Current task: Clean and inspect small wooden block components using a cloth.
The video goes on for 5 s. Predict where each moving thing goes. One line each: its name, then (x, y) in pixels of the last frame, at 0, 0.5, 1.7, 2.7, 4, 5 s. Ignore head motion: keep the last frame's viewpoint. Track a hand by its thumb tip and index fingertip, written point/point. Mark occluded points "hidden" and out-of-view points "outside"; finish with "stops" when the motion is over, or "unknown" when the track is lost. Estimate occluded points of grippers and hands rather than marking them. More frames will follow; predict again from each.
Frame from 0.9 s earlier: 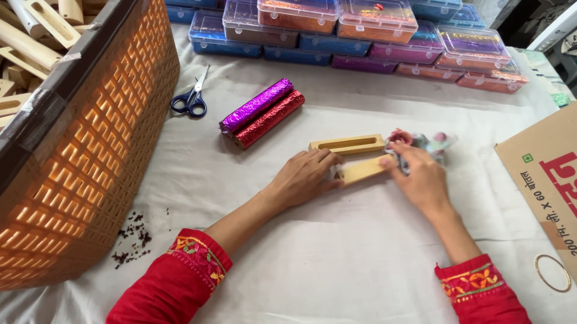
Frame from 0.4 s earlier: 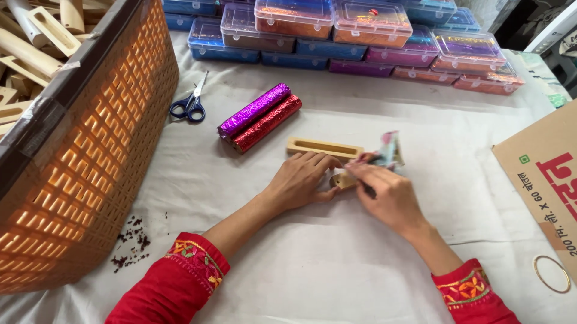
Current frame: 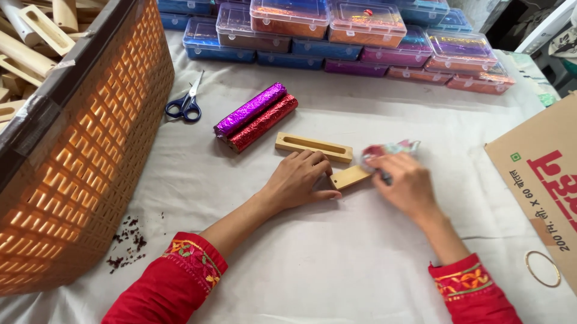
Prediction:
floral cleaning cloth: (389, 155) (399, 154) (363, 163) (483, 156) stops
slotted wooden block: (314, 148) (314, 148) (314, 148) (329, 154) (373, 164) (366, 156)
left hand: (340, 198)/(324, 176) (335, 188)/(322, 173) (334, 188)/(325, 169) (302, 157)/(303, 138) (333, 185)/(330, 148) (326, 169)/(315, 140)
right hand: (378, 172)/(372, 162) (397, 163)/(391, 154) (347, 182)/(340, 172) (372, 173)/(380, 145) (375, 177)/(376, 149) (375, 178)/(377, 151)

